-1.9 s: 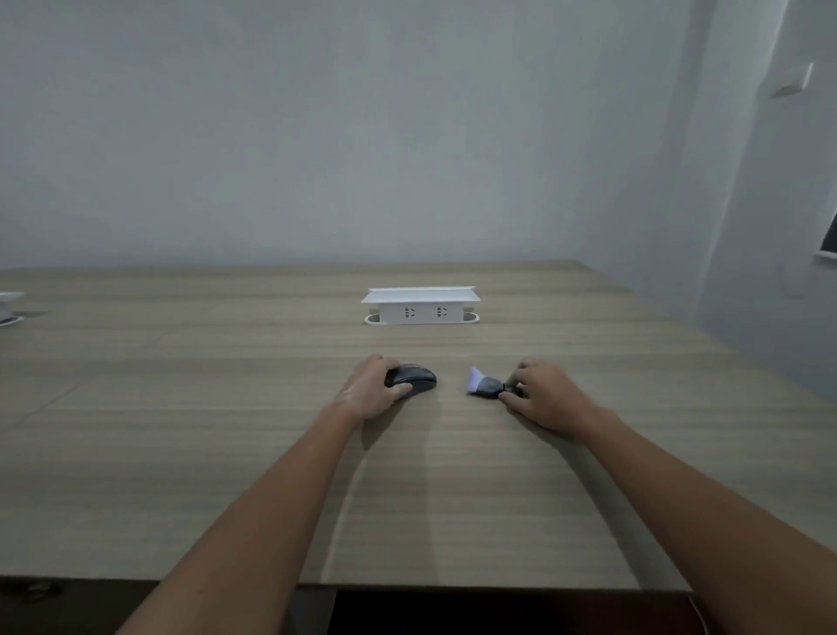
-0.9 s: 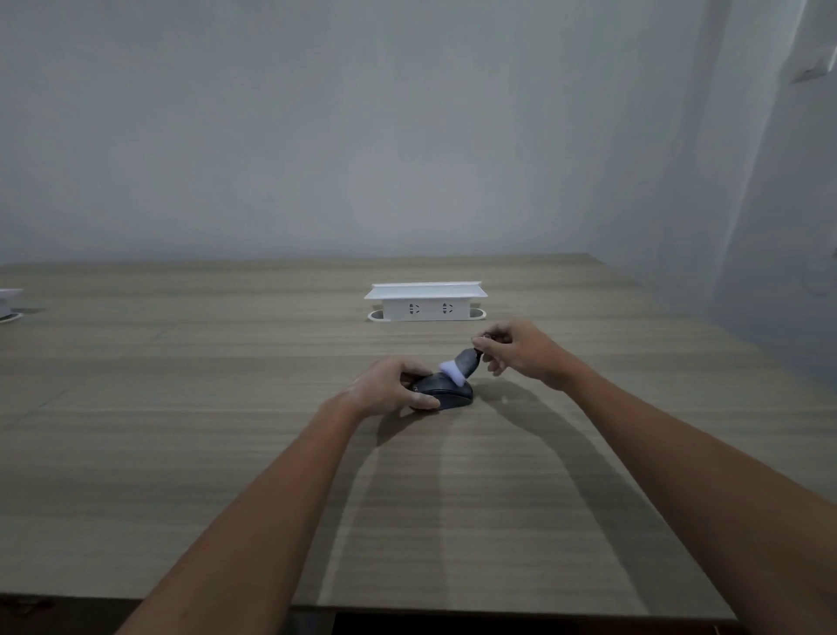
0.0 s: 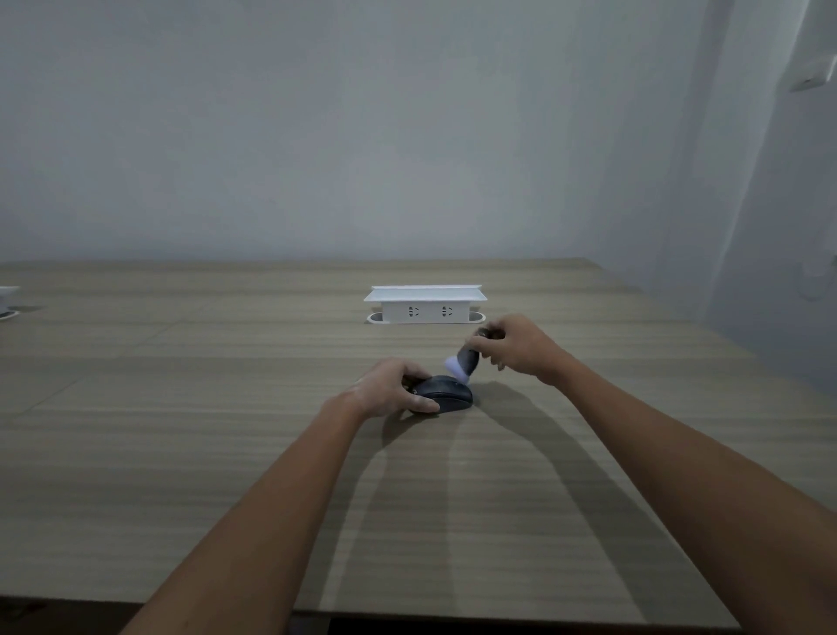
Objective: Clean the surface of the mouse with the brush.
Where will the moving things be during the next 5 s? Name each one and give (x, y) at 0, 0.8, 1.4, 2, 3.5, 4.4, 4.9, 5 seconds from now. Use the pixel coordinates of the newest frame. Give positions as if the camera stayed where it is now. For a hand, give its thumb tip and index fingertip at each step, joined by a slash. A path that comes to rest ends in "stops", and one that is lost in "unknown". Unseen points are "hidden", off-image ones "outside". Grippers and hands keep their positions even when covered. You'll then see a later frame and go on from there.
dark-handled brush with pale bristles: (468, 357) (471, 360) (468, 360) (469, 368) (487, 369) (468, 357) (481, 365) (461, 359)

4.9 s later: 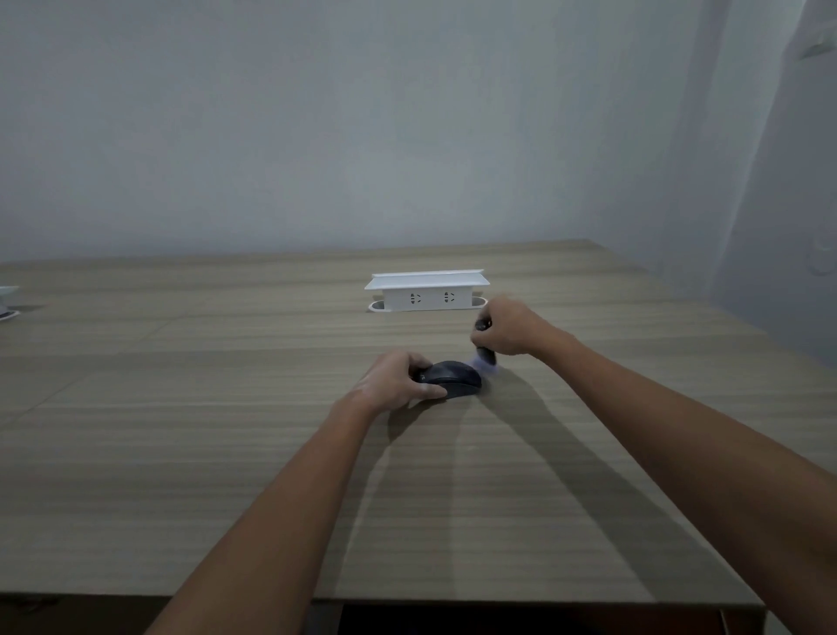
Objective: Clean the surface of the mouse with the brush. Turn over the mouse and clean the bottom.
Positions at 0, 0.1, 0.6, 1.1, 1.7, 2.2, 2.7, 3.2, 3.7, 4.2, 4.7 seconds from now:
dark-handled brush with pale bristles: (485, 350) (464, 344) (483, 349) (488, 353) (489, 351) (476, 348) (455, 348) (476, 349) (492, 353) (495, 368) (486, 379)
left hand: (444, 392)/(438, 381) (446, 392)/(438, 382) (450, 392)/(438, 381) (452, 391)/(437, 383) (454, 391)/(439, 382) (446, 395)/(441, 384) (444, 396)/(443, 379) (446, 396)/(443, 381) (446, 395)/(442, 381) (449, 367)/(448, 372) (450, 364)/(446, 371)
right hand: (475, 335)/(483, 345) (467, 332)/(474, 343) (478, 336)/(486, 346) (477, 339)/(487, 348) (484, 339)/(491, 349) (472, 337)/(480, 347) (453, 335)/(465, 345) (474, 337)/(486, 346) (491, 341)/(493, 350) (498, 358)/(495, 362) (484, 364)/(488, 375)

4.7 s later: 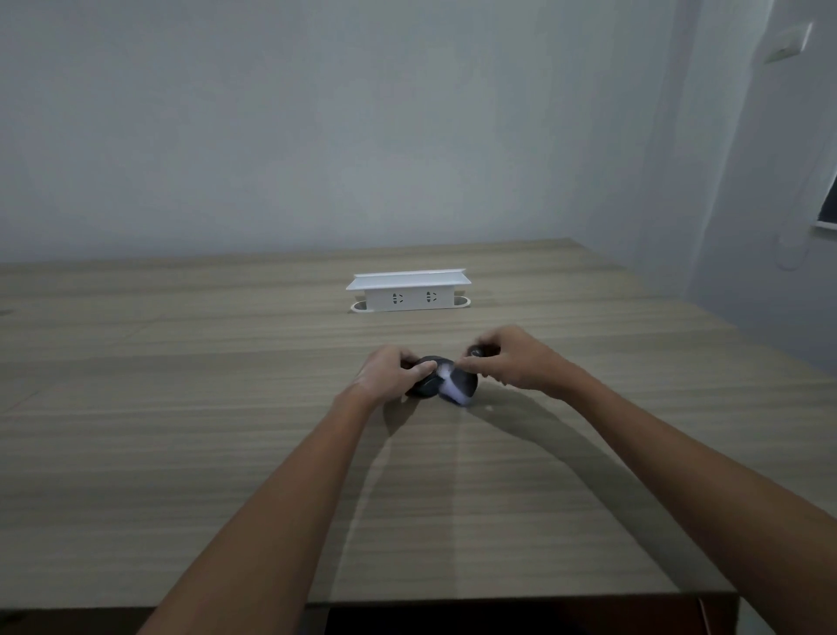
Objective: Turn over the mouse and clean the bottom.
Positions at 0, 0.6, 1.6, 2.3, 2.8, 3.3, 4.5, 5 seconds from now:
dark-handled brush with pale bristles: (466, 377) (452, 374) (473, 361) (472, 366) (467, 367) (453, 377) (458, 347) (483, 349)
left hand: (431, 364)/(428, 370) (433, 363)/(427, 373) (430, 361)/(425, 371) (430, 360)/(424, 372) (429, 360)/(424, 371) (429, 360)/(424, 370) (419, 371)/(416, 364) (432, 404)/(436, 358)
right hand: (463, 363)/(468, 373) (451, 359)/(463, 371) (468, 348)/(467, 354) (467, 354)/(470, 359) (463, 355)/(467, 358) (453, 361)/(455, 367) (460, 334)/(460, 339) (478, 333)/(492, 345)

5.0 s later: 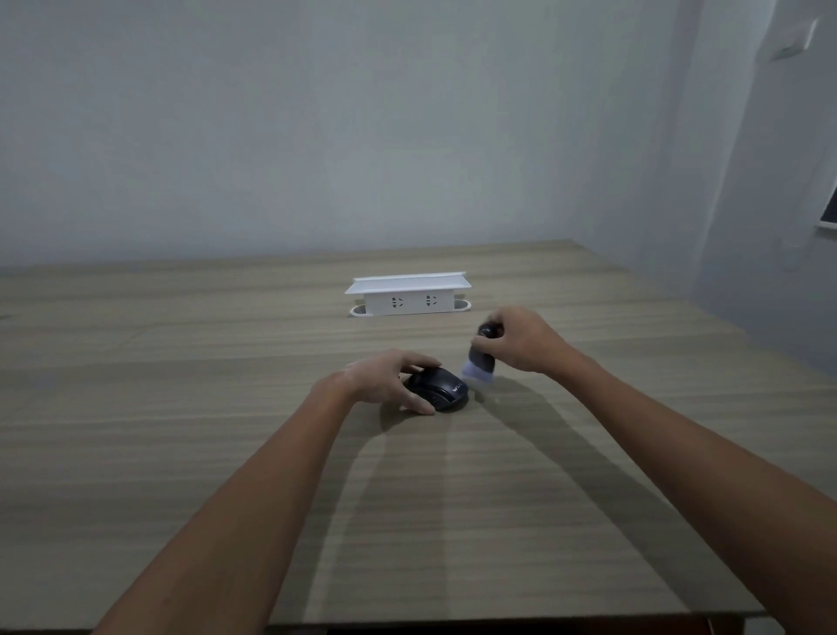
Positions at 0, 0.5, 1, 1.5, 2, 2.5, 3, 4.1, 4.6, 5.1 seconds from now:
black computer mouse: (438, 389) (442, 391) (443, 393) (442, 392) (441, 393) (442, 393) (444, 388) (439, 391) (422, 395) (438, 391)
dark-handled brush with pale bristles: (483, 356) (459, 357) (457, 359) (490, 362) (479, 363) (467, 358) (489, 360) (482, 374) (451, 389) (482, 371)
left hand: (432, 412)/(436, 364) (431, 405)/(438, 371) (429, 409)/(435, 376) (431, 410)/(433, 376) (433, 412)/(434, 382) (435, 415)/(434, 385) (448, 402)/(428, 381) (433, 374)/(439, 370) stops
right hand: (477, 339)/(492, 352) (458, 343)/(475, 353) (458, 344)/(477, 356) (482, 347)/(497, 358) (483, 351)/(496, 364) (471, 346)/(493, 356) (490, 347)/(499, 361) (479, 363)/(481, 368) (451, 373)/(456, 380) (476, 359)/(487, 368)

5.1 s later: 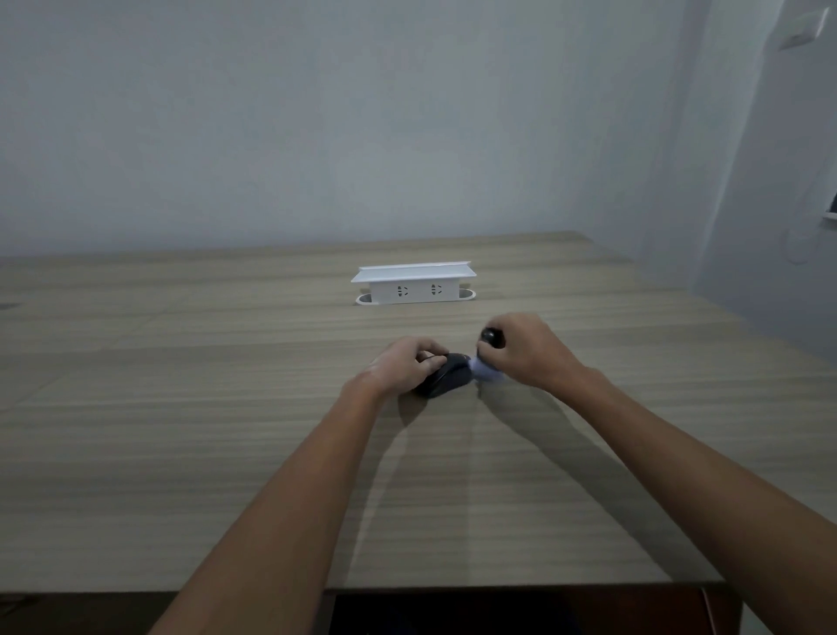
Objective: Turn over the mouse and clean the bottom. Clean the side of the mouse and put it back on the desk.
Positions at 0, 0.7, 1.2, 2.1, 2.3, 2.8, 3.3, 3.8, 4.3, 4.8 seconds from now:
dark-handled brush with pale bristles: (488, 356) (489, 343) (478, 361) (495, 348) (467, 369) (474, 355) (470, 372) (494, 345) (500, 359) (475, 355)
left hand: (441, 359)/(444, 356) (441, 358)/(445, 355) (441, 359)/(445, 356) (440, 358)/(446, 353) (441, 359)/(445, 355) (449, 361)/(444, 360) (447, 360)/(445, 361) (460, 390)/(456, 366) (434, 384)/(453, 349) (427, 356)/(425, 354)
right hand: (482, 344)/(492, 353) (482, 334)/(489, 340) (473, 345)/(483, 353) (489, 335)/(495, 343) (467, 355)/(470, 357) (466, 349)/(469, 349) (469, 364)/(471, 366) (499, 332)/(504, 344) (504, 343)/(509, 357) (480, 338)/(487, 353)

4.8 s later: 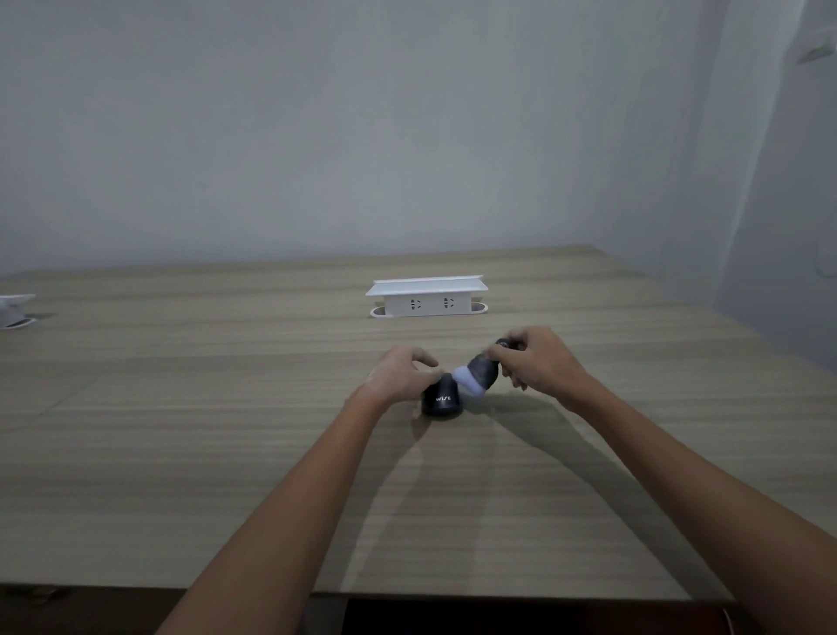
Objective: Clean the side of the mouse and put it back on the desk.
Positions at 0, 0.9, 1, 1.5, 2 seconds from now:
black computer mouse: (442, 395) (443, 394) (443, 394) (441, 393) (425, 389)
dark-handled brush with pale bristles: (484, 369) (487, 371) (480, 377) (494, 370) (503, 359)

